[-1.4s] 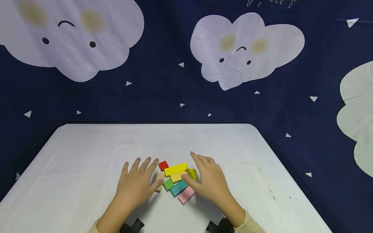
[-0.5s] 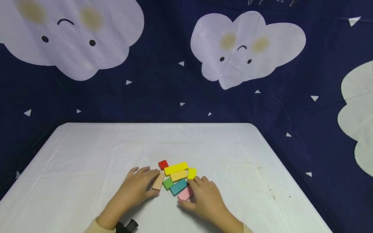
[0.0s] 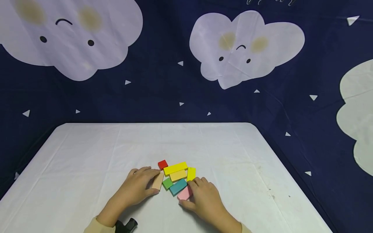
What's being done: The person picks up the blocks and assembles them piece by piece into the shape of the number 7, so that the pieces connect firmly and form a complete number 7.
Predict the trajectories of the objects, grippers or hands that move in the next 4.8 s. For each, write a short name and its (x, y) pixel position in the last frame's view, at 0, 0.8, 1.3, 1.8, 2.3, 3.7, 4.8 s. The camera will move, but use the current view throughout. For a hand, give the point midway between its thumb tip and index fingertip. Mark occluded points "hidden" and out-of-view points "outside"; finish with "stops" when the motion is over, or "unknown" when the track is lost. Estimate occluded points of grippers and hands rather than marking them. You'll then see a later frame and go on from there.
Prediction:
pink rectangular block: (185, 194) (188, 194) (189, 195) (192, 191) (205, 191) (203, 199) (203, 200)
right hand: (185, 194) (186, 195) (187, 196) (190, 193) (202, 192) (200, 201) (201, 202)

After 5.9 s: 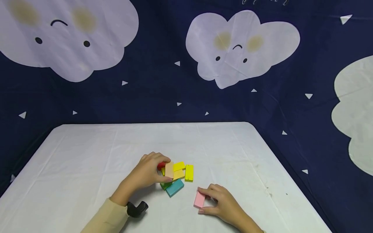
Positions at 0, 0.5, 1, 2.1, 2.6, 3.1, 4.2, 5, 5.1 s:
tan wooden block: (169, 170) (186, 167) (199, 167) (203, 175) (203, 177) stops
left hand: (172, 172) (189, 169) (202, 169) (206, 177) stops

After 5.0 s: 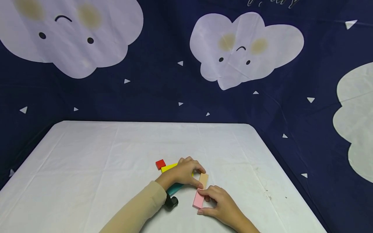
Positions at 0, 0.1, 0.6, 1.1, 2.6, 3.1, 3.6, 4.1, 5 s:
left hand: (205, 181) (205, 181) (205, 181) (205, 180) (182, 166) (167, 166) (163, 171) (161, 167) (174, 176)
right hand: (198, 204) (198, 203) (198, 202) (198, 202) (201, 193) stops

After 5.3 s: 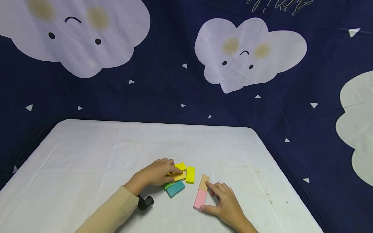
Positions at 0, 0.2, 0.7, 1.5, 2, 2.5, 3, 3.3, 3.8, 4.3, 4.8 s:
light orange-yellow block: (180, 177) (179, 177) (179, 176) (177, 176) (177, 176) (179, 176) (181, 173) (185, 167) (197, 160) (205, 162) (206, 164)
left hand: (179, 178) (180, 178) (181, 177) (179, 176) (178, 178) (180, 178) (183, 175) (187, 170) (199, 162) (206, 162) (208, 165)

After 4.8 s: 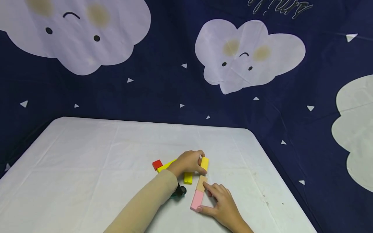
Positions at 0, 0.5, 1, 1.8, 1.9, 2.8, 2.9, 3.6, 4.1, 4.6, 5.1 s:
left hand: (206, 165) (206, 168) (205, 169) (206, 169) (206, 169) (207, 169) (207, 169) (206, 170) (205, 167) (199, 167) (190, 165)

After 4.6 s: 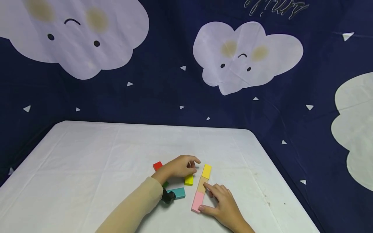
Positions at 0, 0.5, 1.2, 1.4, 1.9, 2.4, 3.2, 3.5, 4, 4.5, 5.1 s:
long yellow block: (168, 167) (168, 167) (168, 167) (168, 167) (168, 167) (168, 167) (168, 167) (168, 167) (168, 167) (171, 168) (178, 160)
left hand: (199, 168) (190, 166) (187, 181) (192, 192) (201, 209) stops
right hand: (201, 196) (203, 192) (207, 181) (208, 177) (209, 167) (198, 159) (181, 162) (181, 166) (179, 164) (177, 165) (184, 162)

